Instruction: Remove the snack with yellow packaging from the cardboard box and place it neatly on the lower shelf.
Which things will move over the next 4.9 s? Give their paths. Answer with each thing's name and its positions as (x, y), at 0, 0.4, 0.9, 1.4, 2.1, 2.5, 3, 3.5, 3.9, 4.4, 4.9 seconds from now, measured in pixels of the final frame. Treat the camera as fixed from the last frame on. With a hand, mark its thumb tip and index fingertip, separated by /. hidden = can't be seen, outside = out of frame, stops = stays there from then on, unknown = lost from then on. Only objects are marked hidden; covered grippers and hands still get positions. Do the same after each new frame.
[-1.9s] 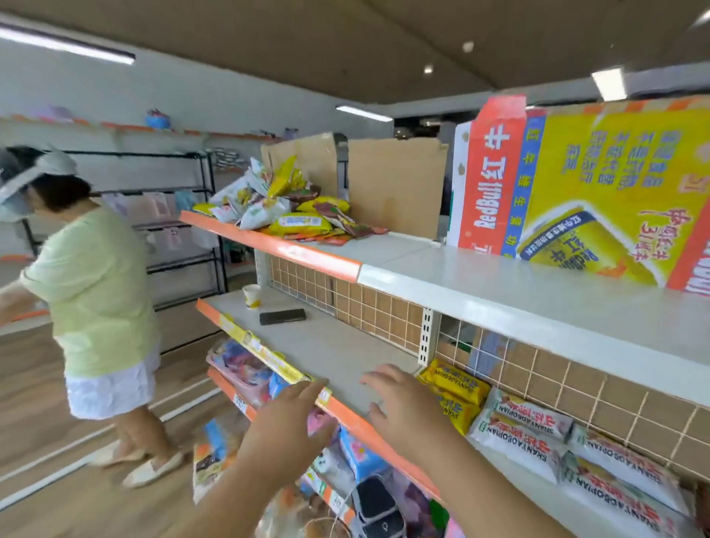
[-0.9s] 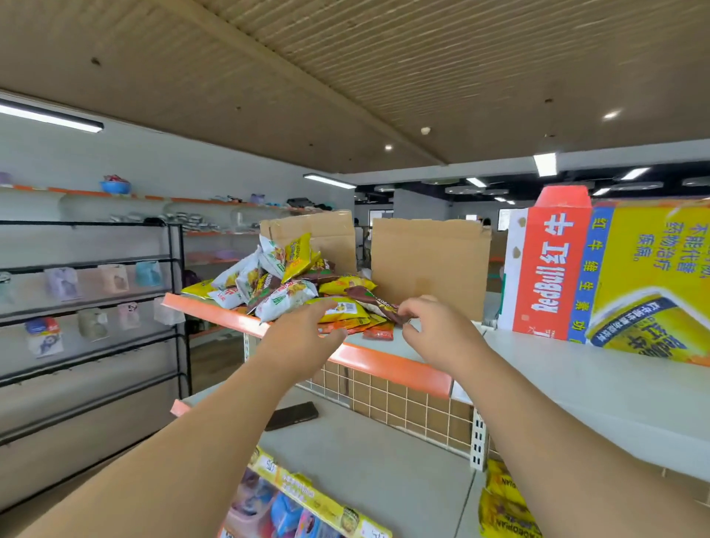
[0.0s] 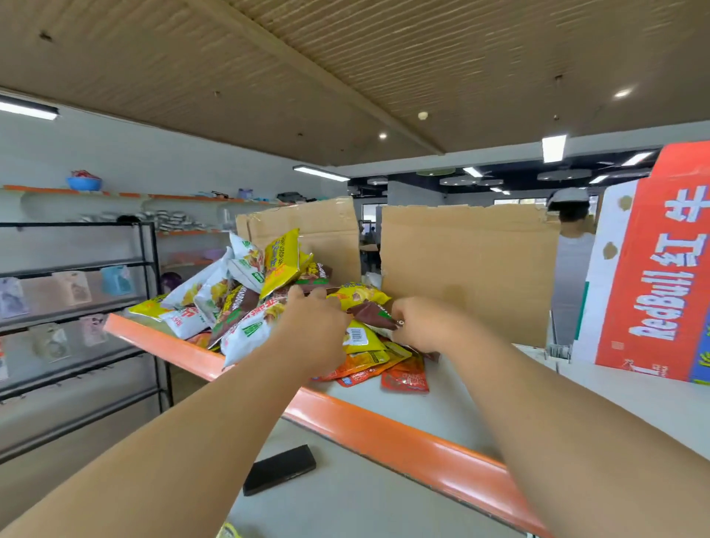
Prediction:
yellow snack bag: (353, 338) (354, 330) (413, 350) (415, 337) (418, 341) (432, 339) (434, 338) (450, 360) (496, 362) outside hidden
brown snack bag: (379, 318) (449, 329) (539, 388) (533, 359) (506, 372) (497, 369) (521, 381) (527, 403) (629, 426) hidden hidden
left hand: (339, 345)/(338, 328) (366, 310)/(352, 308) (426, 332)/(412, 334) (418, 304)/(416, 306) (417, 330)/(441, 321) (434, 363)/(440, 316) (420, 351)/(446, 326) (450, 367)/(472, 338) (495, 380)/(523, 346) outside unknown
right hand: (392, 333)/(397, 328) (456, 310)/(452, 312) (546, 357)/(539, 364) (541, 316)/(536, 325) (468, 377)/(478, 337) (463, 378)/(477, 342) (491, 390)/(497, 351) (562, 420)/(508, 377) (623, 447)/(630, 401) unknown

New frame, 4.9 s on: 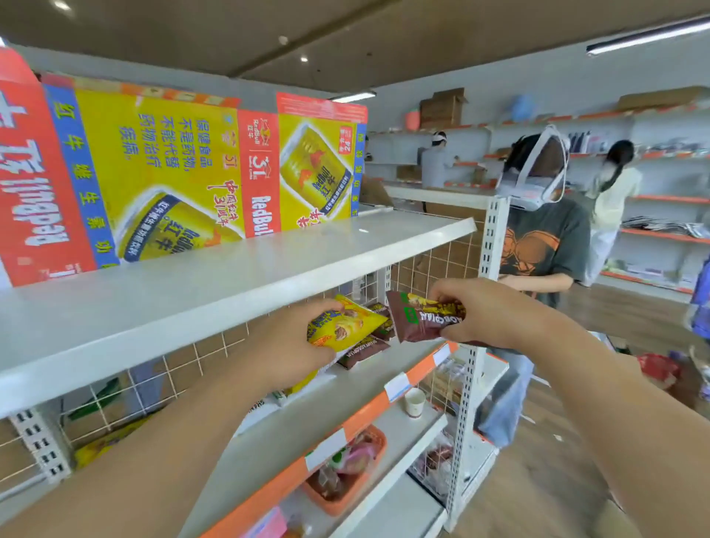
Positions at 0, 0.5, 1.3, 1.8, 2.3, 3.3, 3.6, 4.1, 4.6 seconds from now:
yellow snack bag: (338, 329) (337, 365) (380, 364) (383, 365) (384, 365) (352, 401) (316, 426) (248, 456) (185, 508)
brown snack bag: (427, 316) (407, 364) (410, 352) (409, 352) (409, 352) (419, 343) (419, 343) (419, 343) hidden
left hand: (330, 351)/(343, 302) (337, 382)/(338, 344) (380, 384)/(373, 354) (383, 386)/(376, 356) (384, 383)/(376, 354) (353, 424)/(338, 390) (313, 452)/(298, 415) (249, 467)/(246, 475) outside/(153, 490)
right hand: (443, 333)/(434, 309) (414, 369)/(405, 353) (425, 350)/(406, 333) (412, 353)/(401, 334) (412, 348)/(399, 335) (369, 398)/(366, 383) (331, 427)/(330, 403) (254, 475)/(251, 472) (225, 485)/(195, 485)

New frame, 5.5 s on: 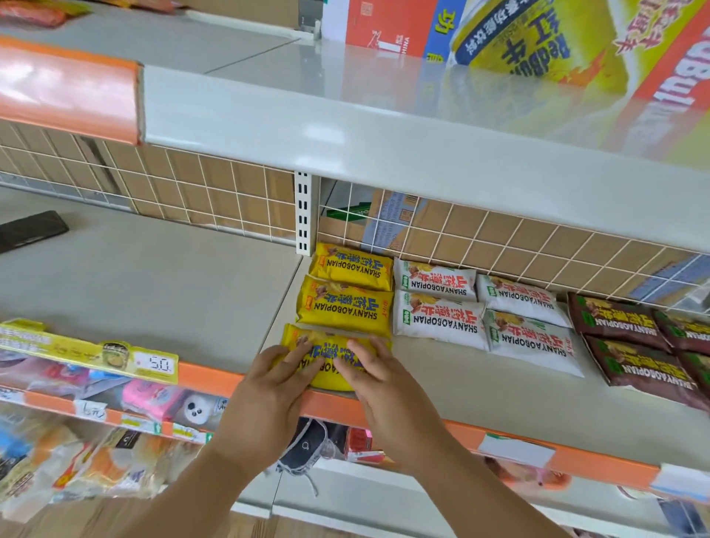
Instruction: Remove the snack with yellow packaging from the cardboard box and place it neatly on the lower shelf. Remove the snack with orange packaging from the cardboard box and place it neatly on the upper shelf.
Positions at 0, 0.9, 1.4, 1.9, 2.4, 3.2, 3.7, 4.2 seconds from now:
yellow snack bag: (331, 357) (336, 353) (339, 377) (339, 377) hidden hidden hidden hidden
small orange snack packet: hidden hidden hidden hidden hidden outside outside (53, 34)
left hand: (302, 386)/(318, 360) (330, 412)/(329, 358) (305, 396)/(277, 305) unknown
right hand: (367, 391)/(338, 360) (339, 408)/(338, 351) (329, 400)/(302, 325) unknown

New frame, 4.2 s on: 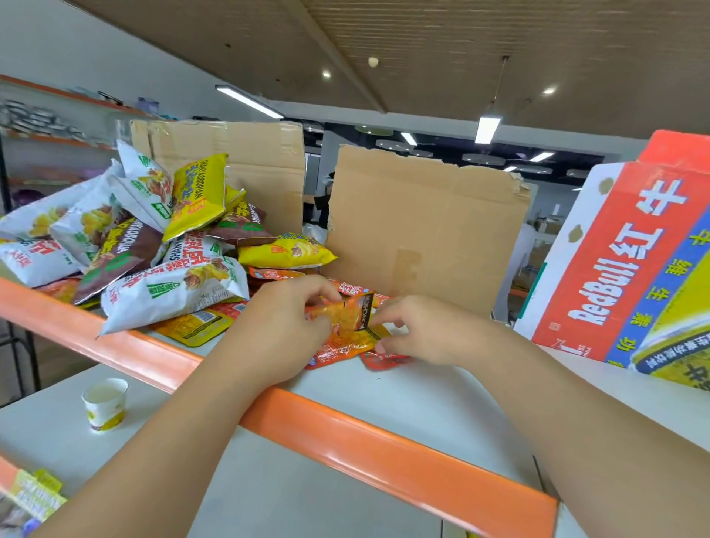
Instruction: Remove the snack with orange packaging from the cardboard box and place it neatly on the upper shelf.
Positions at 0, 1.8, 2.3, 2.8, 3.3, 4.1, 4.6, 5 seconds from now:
small orange snack packet: (349, 347) (448, 363) (449, 363) (494, 308) outside outside outside outside
small orange snack packet: (342, 316) (347, 372) (330, 374) (408, 290) outside outside outside outside
left hand: (323, 317)/(341, 300) (372, 343)/(347, 329) (353, 345)/(350, 323) (424, 312)/(439, 264) outside outside outside outside
right hand: (372, 348)/(363, 333) (422, 372)/(433, 345) (422, 368)/(435, 348) (473, 305)/(484, 291) outside outside outside outside

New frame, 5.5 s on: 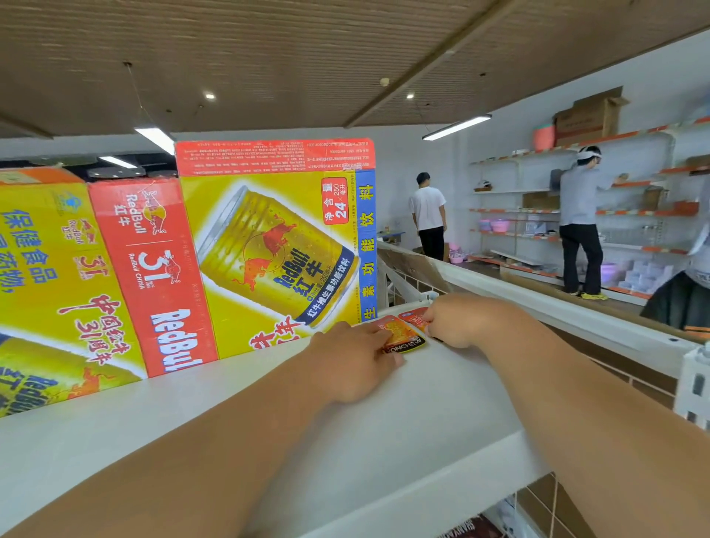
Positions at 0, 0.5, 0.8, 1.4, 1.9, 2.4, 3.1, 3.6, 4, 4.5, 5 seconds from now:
left hand: (400, 355)/(389, 336) (402, 357)/(391, 330) (404, 357)/(392, 328) (307, 332)/(307, 303) outside outside outside outside outside outside unknown
right hand: (428, 324)/(431, 330) (428, 324)/(427, 330) (427, 322)/(426, 330) (349, 307)/(347, 299) outside outside outside outside outside outside outside

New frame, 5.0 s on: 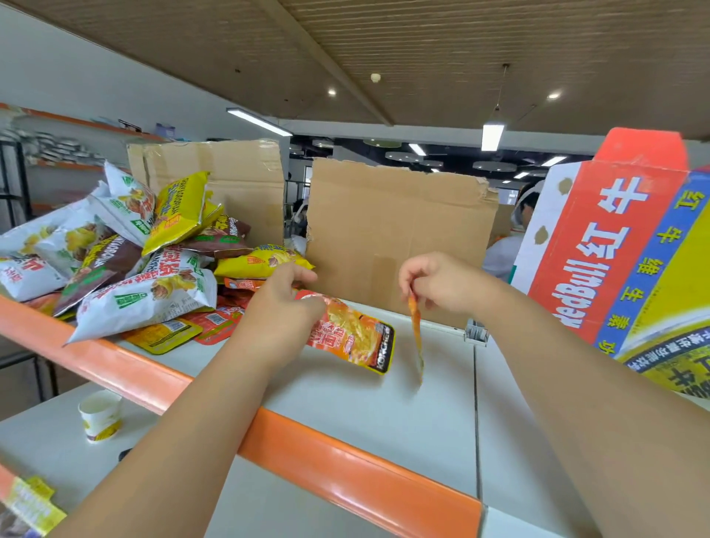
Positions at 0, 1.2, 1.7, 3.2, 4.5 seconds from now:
small orange snack packet: (347, 331) (346, 344) (343, 343) hidden outside
small orange snack packet: (416, 333) (405, 356) (397, 359) outside outside
left hand: (317, 304)/(318, 282) (348, 350)/(338, 323) (348, 345)/(335, 315) outside outside
right hand: (424, 289)/(406, 295) (383, 361)/(377, 330) (370, 362)/(372, 331) outside outside

